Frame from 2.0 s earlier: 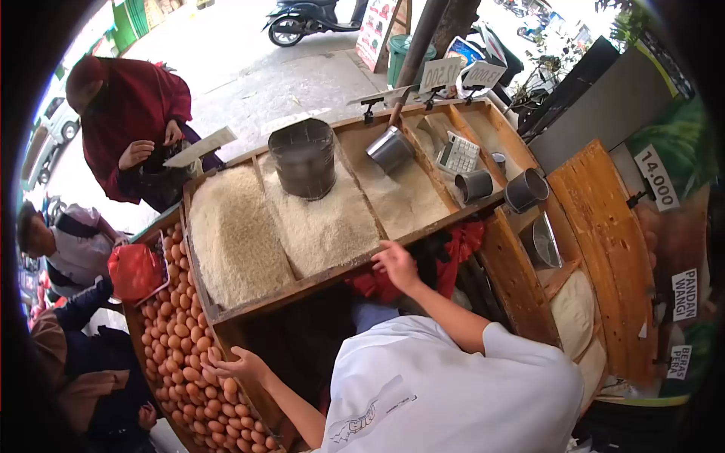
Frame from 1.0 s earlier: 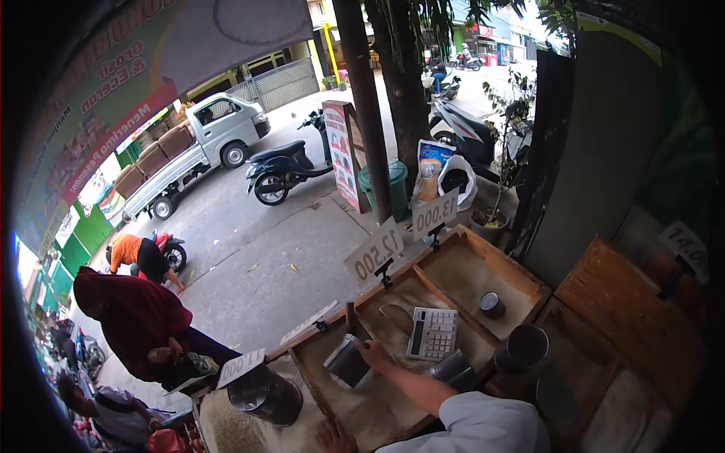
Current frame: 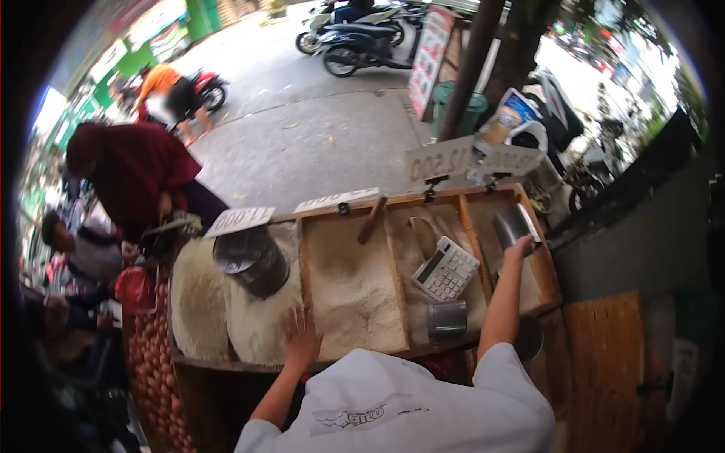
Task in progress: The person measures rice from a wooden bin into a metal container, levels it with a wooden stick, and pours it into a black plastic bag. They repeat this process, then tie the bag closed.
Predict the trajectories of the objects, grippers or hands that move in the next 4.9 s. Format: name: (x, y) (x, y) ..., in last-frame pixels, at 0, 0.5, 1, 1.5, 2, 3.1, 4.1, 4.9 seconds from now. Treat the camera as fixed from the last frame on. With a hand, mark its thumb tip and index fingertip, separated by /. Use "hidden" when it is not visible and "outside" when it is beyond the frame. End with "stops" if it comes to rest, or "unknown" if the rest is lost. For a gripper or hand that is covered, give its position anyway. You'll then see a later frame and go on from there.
large metal measuring container: (252, 260) (253, 261) (253, 259) (261, 255) (362, 271) (401, 280) (395, 277) (352, 271)
left hand: (320, 337)/(308, 312) (227, 262)/(220, 265) (228, 283)/(218, 282) (237, 300)/(213, 294) (329, 313)/(306, 291) (258, 294)/(241, 281) (238, 285)/(232, 270) (320, 268)/(309, 251)
right hand: (529, 235)/(528, 240) (488, 204)/(486, 197) (279, 246)/(281, 246) (290, 245)/(284, 244) (409, 279)/(399, 272) (436, 282)/(431, 280) (426, 280)/(424, 277) (385, 270)/(385, 272)

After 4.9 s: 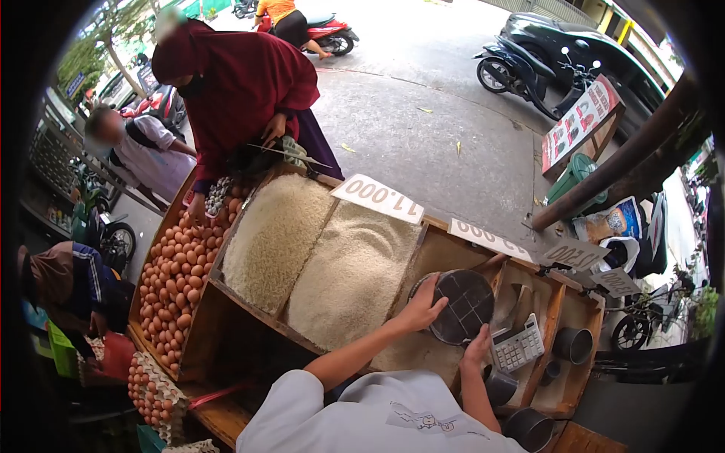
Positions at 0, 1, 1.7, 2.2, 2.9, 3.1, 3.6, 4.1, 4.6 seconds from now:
large metal measuring container: (453, 306) (444, 313) (445, 312) (444, 313) (433, 311) (440, 310) (457, 285) (454, 271) (460, 274)
wooden leveling stick: (489, 264) (482, 271) (531, 322) (508, 328) stops
left hand: (444, 299)/(440, 275) (417, 298)/(419, 285) (418, 298)/(419, 285) (418, 297)/(418, 286) (404, 301)/(403, 294) (403, 299)/(402, 297) (461, 305)/(461, 278) (478, 295)/(477, 260) (480, 297)/(483, 265)
right hand: (488, 327)/(482, 324) (504, 259)/(511, 256) (532, 317)/(539, 315) (489, 330)/(490, 322) (449, 333)/(442, 331) (475, 325)/(465, 319) (485, 305)/(469, 287) (473, 303)/(457, 285) (461, 315)/(451, 302)

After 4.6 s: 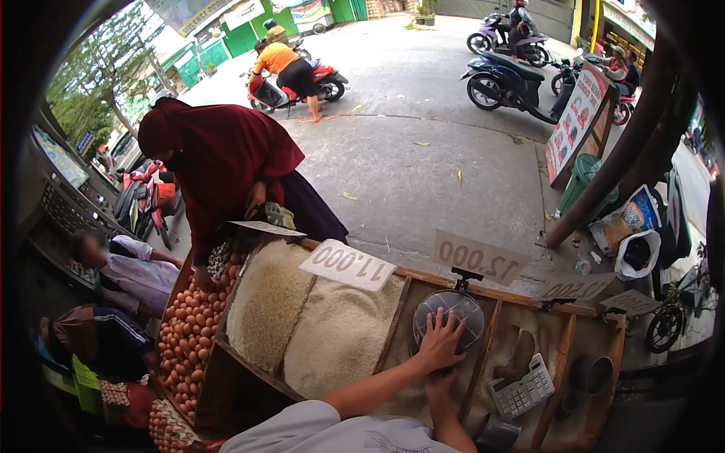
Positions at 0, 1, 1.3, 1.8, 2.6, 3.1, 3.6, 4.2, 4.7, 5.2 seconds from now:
large metal measuring container: (447, 326) (441, 331) (436, 339) (434, 366) (429, 353) (438, 350) (440, 350) (445, 342) (442, 347) (441, 347)
left hand: (463, 353)/(464, 319) (461, 364)/(461, 328) (451, 357)/(452, 323) (451, 365)/(449, 342) (426, 329)/(421, 313) (411, 372)/(405, 357) (412, 362)/(405, 351) (416, 347)/(410, 345) (411, 350)/(409, 338) (405, 390)/(400, 369)
right hand: (456, 365)/(446, 353) (454, 360)/(443, 344) (448, 375)/(441, 363) (443, 400)/(436, 391) (470, 317)/(452, 313) (469, 364)/(483, 351) (472, 353)/(477, 347) (479, 349)/(480, 352) (469, 357)/(479, 353) (438, 398)/(454, 392)

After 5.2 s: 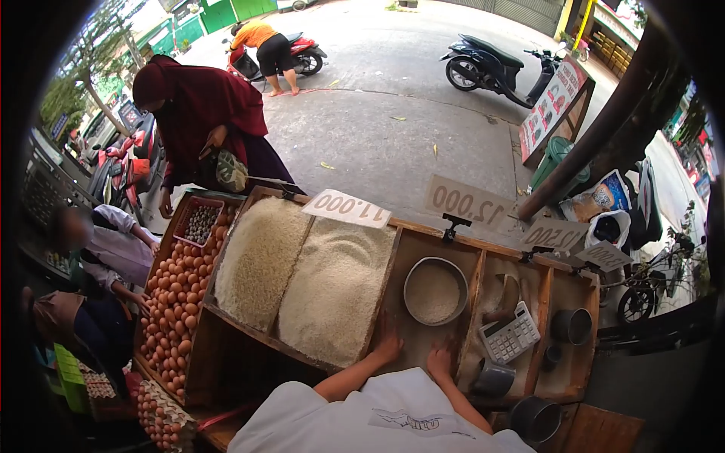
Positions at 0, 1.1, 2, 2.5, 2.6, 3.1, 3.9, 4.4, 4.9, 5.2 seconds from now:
metal scoop with wooden handle: (506, 296) (506, 296) (509, 285) (482, 353) (446, 365) (421, 354) (424, 355) (454, 335) (479, 339) (432, 360)
left hand: (401, 338)/(396, 316) (393, 348)/(393, 333) (390, 354)/(391, 343) (400, 350)/(400, 336) (400, 346)/(399, 331) (401, 342)/(392, 323) (398, 336)/(401, 330) (436, 309)/(442, 302) (400, 335)/(400, 323) (396, 345)/(392, 326)
right hand: (435, 342)/(448, 338) (463, 354)/(471, 344) (502, 286)/(521, 272) (487, 352)/(507, 333) (450, 360)/(468, 343) (423, 357)/(440, 343) (440, 361)/(441, 361) (468, 342)/(463, 336) (490, 337)/(507, 323) (432, 361)/(449, 343)

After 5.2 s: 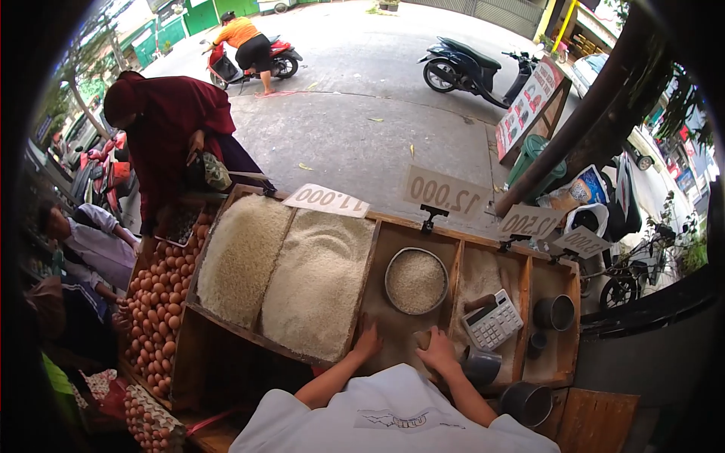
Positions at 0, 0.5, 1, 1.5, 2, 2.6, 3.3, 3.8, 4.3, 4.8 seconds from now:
metal scoop with wooden handle: (417, 348) (400, 349) (410, 342) (444, 315) (436, 348) (396, 347) (436, 327) (455, 303) (533, 313) (521, 351)
left hand: (380, 337)/(375, 318) (380, 331)/(379, 325) (382, 324)/(381, 318) (416, 296)/(418, 287) (385, 329)/(377, 311) (380, 331)/(375, 320) (407, 303)/(409, 297) (415, 294)/(425, 279) (386, 329)/(390, 325) (382, 335)/(382, 331)
right hand: (417, 348)/(433, 330) (413, 346)/(416, 340) (430, 349)/(431, 347) (460, 318)/(457, 310) (441, 345)/(455, 326) (411, 345)/(415, 338) (456, 331)/(453, 325) (472, 294)/(475, 289) (553, 308)/(561, 307) (514, 347)/(531, 337)

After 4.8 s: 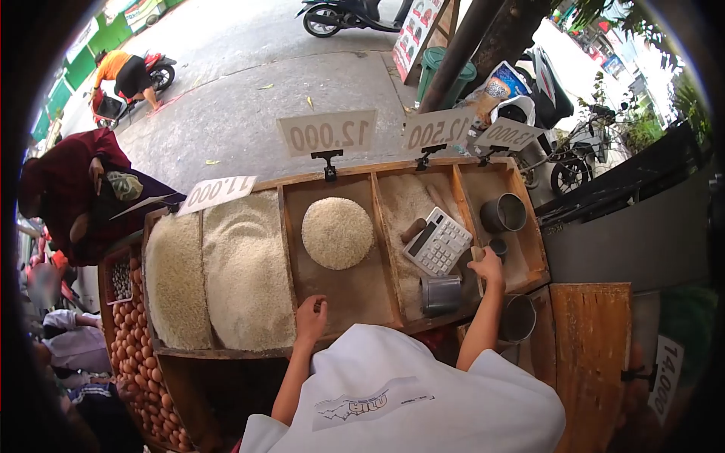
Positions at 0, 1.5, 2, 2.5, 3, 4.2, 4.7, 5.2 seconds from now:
wooden leveling stick: (412, 230) (342, 223) (338, 215) (341, 235) (355, 275) (415, 199) (415, 199) hidden
left hand: (323, 303)/(322, 298) (302, 216)/(309, 218) (305, 208)/(301, 199) (308, 238)/(301, 228) (319, 285)/(327, 284) (333, 302)/(353, 302) (370, 358)/(383, 340) (365, 353)/(376, 340)
right hand: (469, 265)/(484, 248) (375, 219)/(377, 216) (362, 199)/(360, 198) (370, 227)/(368, 218) (382, 264)/(380, 267) (352, 344)/(354, 326) (375, 426)/(376, 424) (349, 446)/(349, 445)

